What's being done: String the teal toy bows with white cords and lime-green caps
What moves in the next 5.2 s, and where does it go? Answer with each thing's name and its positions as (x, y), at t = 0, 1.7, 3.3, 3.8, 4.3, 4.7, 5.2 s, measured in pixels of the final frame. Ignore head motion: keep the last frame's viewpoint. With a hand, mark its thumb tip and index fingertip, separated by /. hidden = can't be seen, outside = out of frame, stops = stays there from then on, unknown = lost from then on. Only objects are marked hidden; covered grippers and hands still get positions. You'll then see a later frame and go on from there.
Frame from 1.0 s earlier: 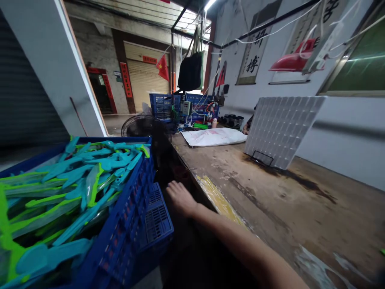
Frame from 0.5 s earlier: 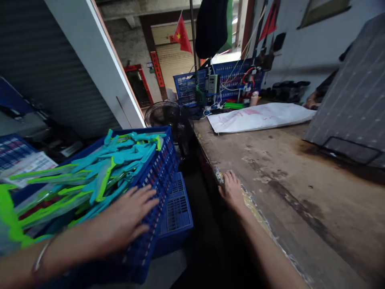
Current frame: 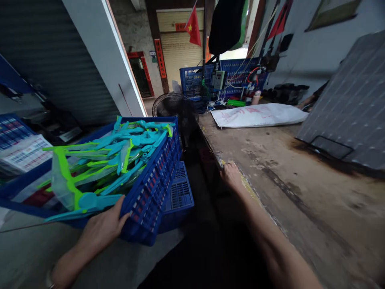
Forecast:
teal and lime toy bow: (105, 201) (105, 201) hidden hidden outside outside outside
right hand: (221, 172)/(223, 168) (230, 183)/(224, 171) unknown

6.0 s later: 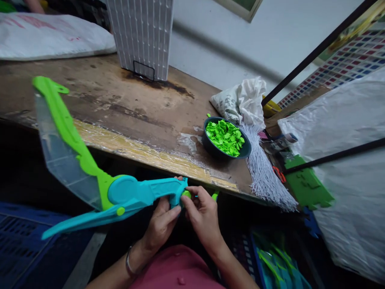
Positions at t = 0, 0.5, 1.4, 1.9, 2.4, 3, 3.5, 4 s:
teal and lime toy bow: (178, 190) (177, 194) (176, 195) (176, 196) (177, 200) (177, 199) (169, 191) (174, 187)
lime-green plastic cap: (186, 194) (184, 199) (180, 200) (179, 201) (179, 205) (177, 207) (168, 195) hidden
left hand: (178, 204)/(177, 181) (176, 206)/(176, 183) (178, 207)/(175, 183) (180, 208)/(176, 184) (180, 209)/(180, 191) (180, 209)/(179, 197) (160, 188)/(168, 172) (166, 176)/(168, 179)
right hand: (183, 196)/(183, 190) (183, 204)/(182, 194) (180, 202)/(181, 200) (183, 206)/(180, 195) (178, 208)/(179, 181) (174, 210)/(177, 193) (208, 131)/(207, 130) (211, 133)/(211, 134)

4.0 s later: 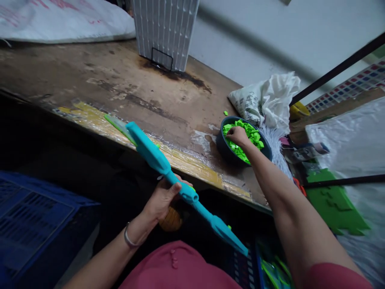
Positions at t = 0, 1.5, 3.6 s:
teal and lime toy bow: (186, 193) (201, 188) (196, 210)
lime-green plastic cap: (228, 135) (208, 193) (195, 212)
left hand: (181, 181)/(180, 182) (207, 191)/(202, 179) (201, 197)/(199, 193)
right hand: (227, 135)/(228, 135) (217, 200)/(209, 197) (286, 192)/(280, 192)

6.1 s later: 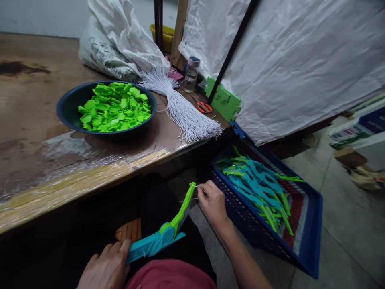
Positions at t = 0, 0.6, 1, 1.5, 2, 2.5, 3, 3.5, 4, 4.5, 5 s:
teal and lime toy bow: (123, 257) (124, 257) (125, 256) (133, 259) (126, 268) outside outside outside outside outside outside
lime-green plastic cap: hidden hidden hidden (134, 265) (127, 275) hidden hidden hidden hidden hidden hidden
white cord: (196, 188) (195, 187) (191, 182) (210, 189) (179, 198) outside outside outside outside outside outside
right hand: (199, 187)/(195, 189) (198, 186)/(197, 194) (194, 186)/(192, 186) (214, 188)/(212, 187) (178, 196)/(180, 195) outside outside outside outside outside outside

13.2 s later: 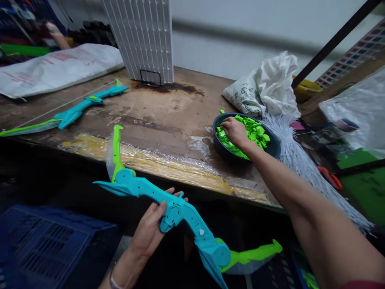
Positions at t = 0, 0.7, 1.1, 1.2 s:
teal and lime toy bow: (173, 211) (200, 237) stops
lime-green plastic cap: (222, 127) (205, 237) (206, 241) (206, 242)
left hand: (165, 198)/(172, 190) (200, 236)/(196, 216) (201, 244)/(196, 220) (201, 246)/(196, 221)
right hand: (223, 127)/(220, 128) (212, 249)/(203, 235) (209, 259)/(203, 247) (208, 263)/(202, 249)

